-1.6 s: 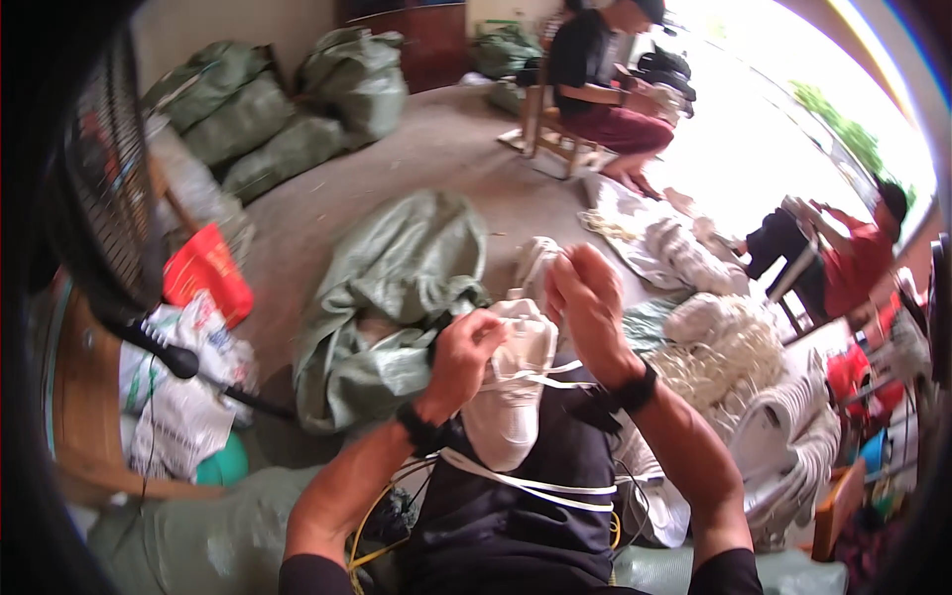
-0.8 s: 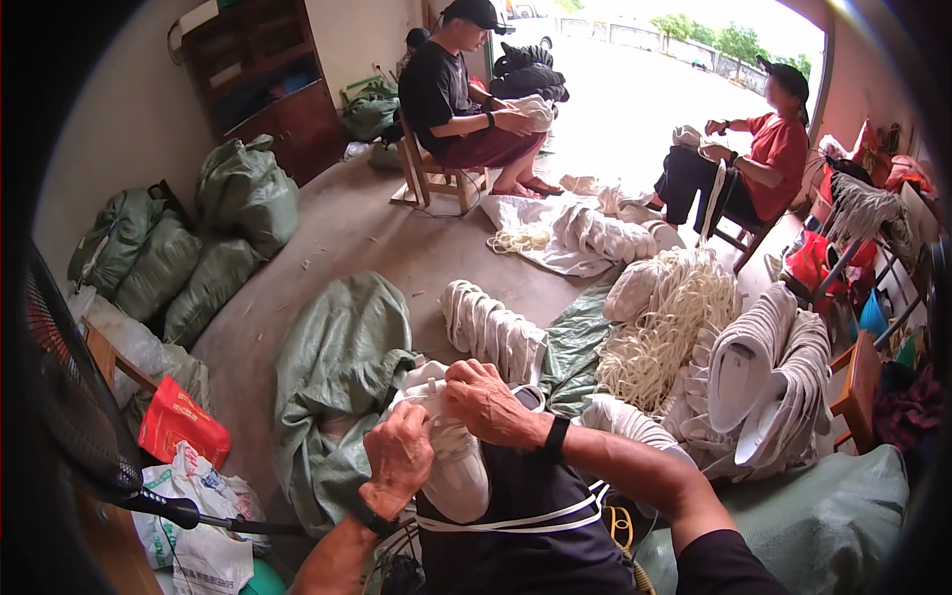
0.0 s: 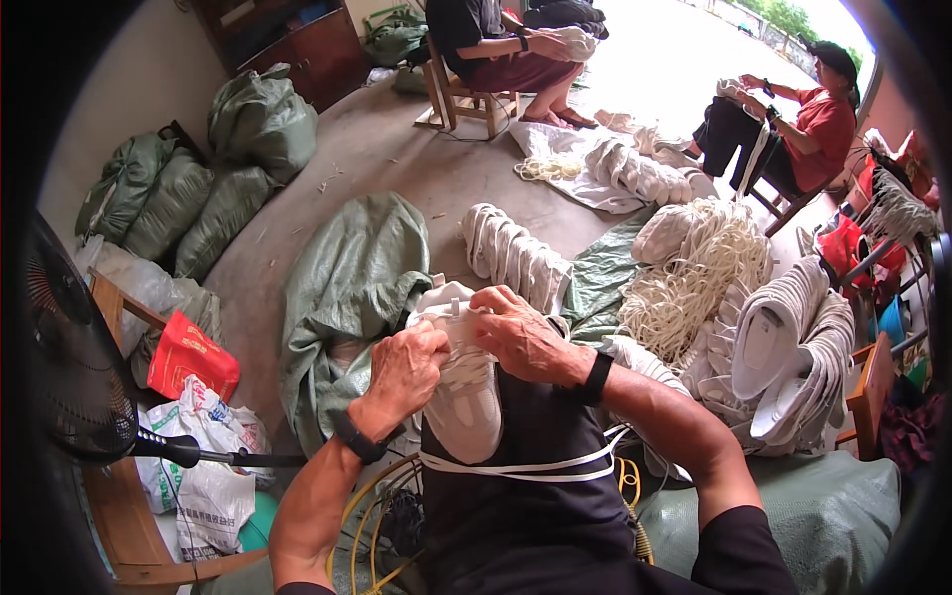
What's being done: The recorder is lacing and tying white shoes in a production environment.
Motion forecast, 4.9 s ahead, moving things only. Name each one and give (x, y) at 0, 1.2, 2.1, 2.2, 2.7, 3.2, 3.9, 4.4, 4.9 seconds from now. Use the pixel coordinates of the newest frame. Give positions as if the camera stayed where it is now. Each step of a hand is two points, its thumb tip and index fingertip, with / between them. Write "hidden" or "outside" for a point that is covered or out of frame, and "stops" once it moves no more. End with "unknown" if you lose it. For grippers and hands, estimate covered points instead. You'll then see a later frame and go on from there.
left hand: (445, 354)/(441, 354) (461, 344)/(450, 346) (435, 336)/(435, 329) (433, 334)/(434, 328) (434, 334)/(435, 326) (446, 355)/(442, 348) (435, 355)/(426, 349) (436, 337)/(437, 331) (304, 331)/(307, 322)
right hand: (485, 343)/(483, 335) (479, 339)/(473, 329) (617, 270)/(621, 261) (563, 315)/(554, 307) (483, 343)/(482, 335) (529, 311)/(533, 313) (543, 311)/(544, 313) (498, 359)/(508, 356) (521, 344)/(519, 338)

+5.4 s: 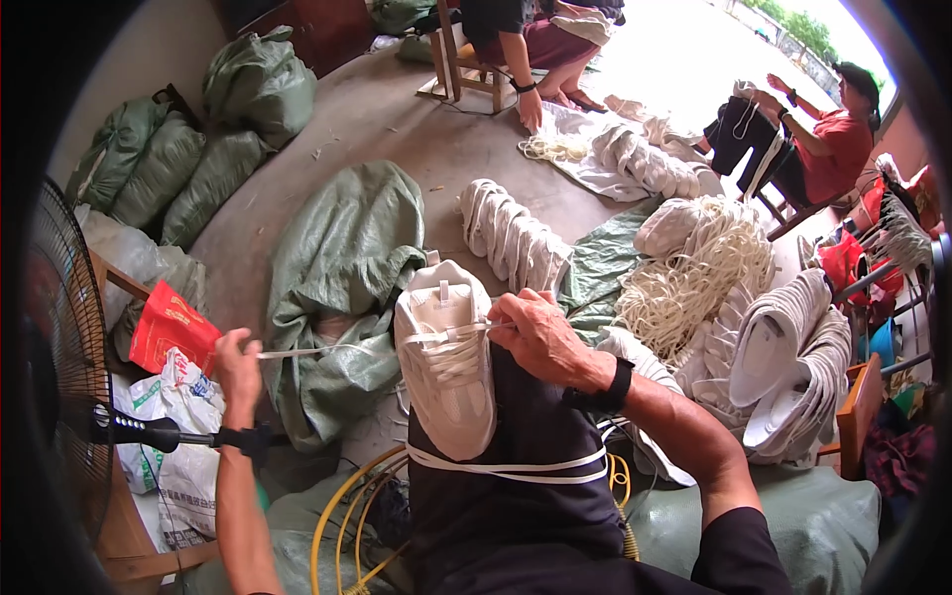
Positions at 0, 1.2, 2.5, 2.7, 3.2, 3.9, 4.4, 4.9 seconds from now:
left hand: (251, 343)/(244, 334) (389, 346)/(380, 344) (222, 380)/(231, 376) (225, 387)/(232, 383) (255, 366)/(261, 367) (375, 338)/(381, 347) (401, 344)/(402, 352) (413, 341)/(413, 351)
right hand: (495, 332)/(498, 319) (619, 295)/(621, 299) (750, 295)/(752, 289) (754, 295)/(753, 289) (576, 297)/(573, 297) (498, 330)/(503, 334) (485, 329)/(494, 330) (488, 329)/(500, 331)

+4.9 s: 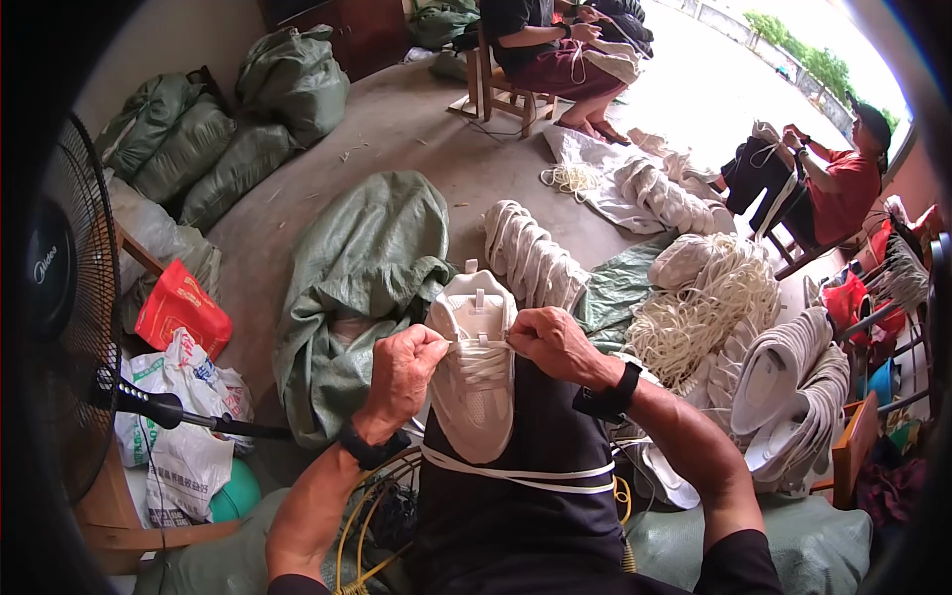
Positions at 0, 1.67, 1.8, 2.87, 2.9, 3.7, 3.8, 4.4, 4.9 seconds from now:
left hand: (444, 344)/(442, 354) (451, 301)/(458, 307) (452, 303)/(458, 310) (452, 303)/(460, 314) (452, 303)/(460, 314) (449, 299)/(459, 308) (450, 297)/(460, 307) (383, 295)/(393, 295) (202, 350)/(211, 353)
right hand: (515, 340)/(525, 343) (487, 329)/(483, 324) (476, 344)/(466, 338) (682, 270)/(684, 271) (686, 270)/(688, 271) (658, 300)/(658, 290) (598, 332)/(596, 327) (518, 361)/(521, 356) (518, 351)/(515, 331)

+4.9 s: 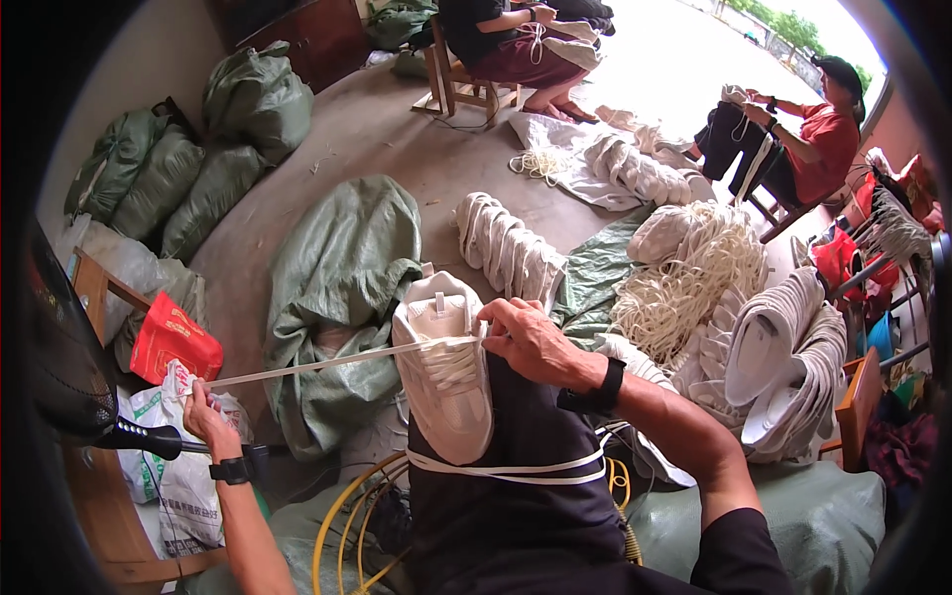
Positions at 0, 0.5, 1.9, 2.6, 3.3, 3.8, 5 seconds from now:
left hand: (191, 380)/(200, 381) (194, 357)/(204, 365) (228, 345)/(235, 346) (226, 367)/(235, 372) (358, 345)/(368, 348) (406, 346)/(410, 369) (433, 324)/(430, 336)
right hand: (489, 345)/(485, 326) (597, 289)/(594, 287) (560, 268)/(555, 266) (488, 334)/(489, 332) (483, 330)/(485, 331) unknown

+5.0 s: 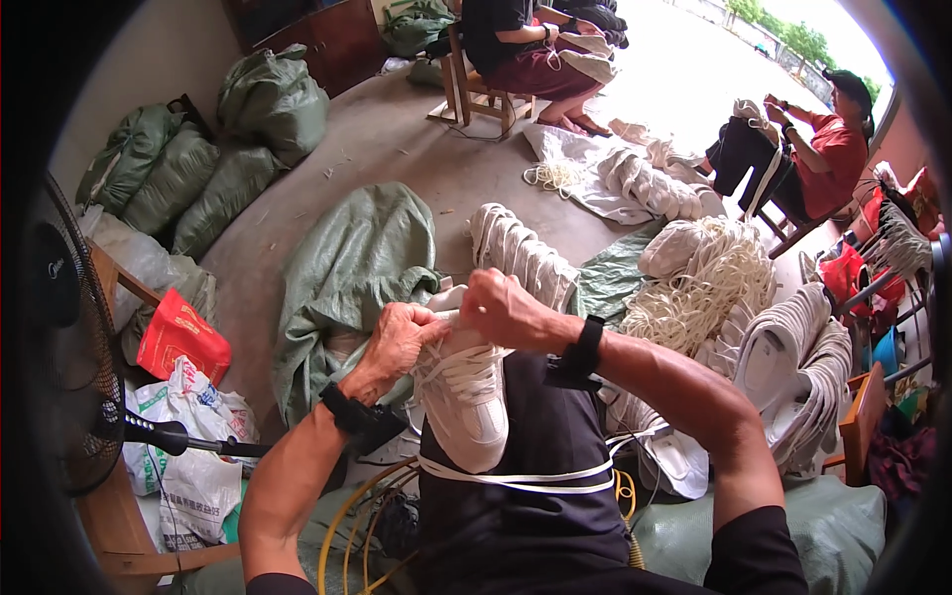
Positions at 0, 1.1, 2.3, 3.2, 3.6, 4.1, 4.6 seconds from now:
left hand: (450, 333)/(446, 344) (424, 320)/(425, 325) (275, 348)/(285, 347) (346, 333)/(351, 325) (380, 334)/(388, 344) (424, 352)/(425, 361) (420, 340)/(416, 347)
right hand: (470, 325)/(477, 320) (554, 252)/(554, 253) (621, 210)/(609, 218) (505, 334)/(507, 333) (494, 323)/(507, 329) (465, 323)/(460, 315) (445, 335)/(439, 329)

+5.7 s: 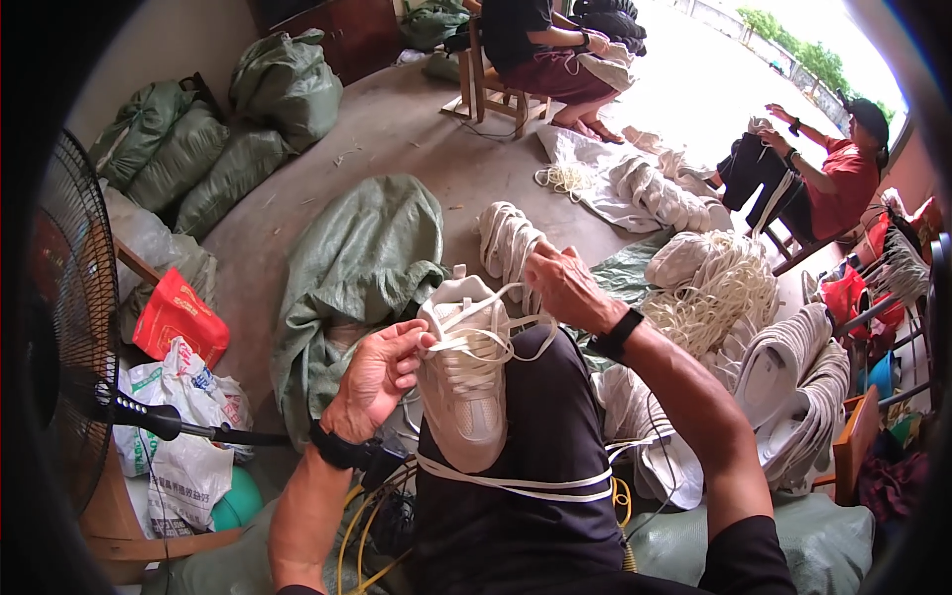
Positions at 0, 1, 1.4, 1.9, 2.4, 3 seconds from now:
white sneaker upper: (464, 375) (472, 379) (471, 376) (459, 374) (486, 348) (503, 379)
flat white shoelace: (472, 348) (488, 351) (479, 349) (463, 353) (531, 348) (478, 392)
left hand: (417, 337)/(423, 331) (470, 350)/(463, 346) (467, 356)/(462, 353) (408, 335)/(435, 345) (408, 316)/(448, 314) (422, 344)/(453, 310)
right hand: (539, 286)/(536, 277) (483, 276)/(488, 280) (536, 246)/(546, 264) (494, 302)/(497, 331) (543, 278)/(525, 275) (570, 389)/(511, 368)

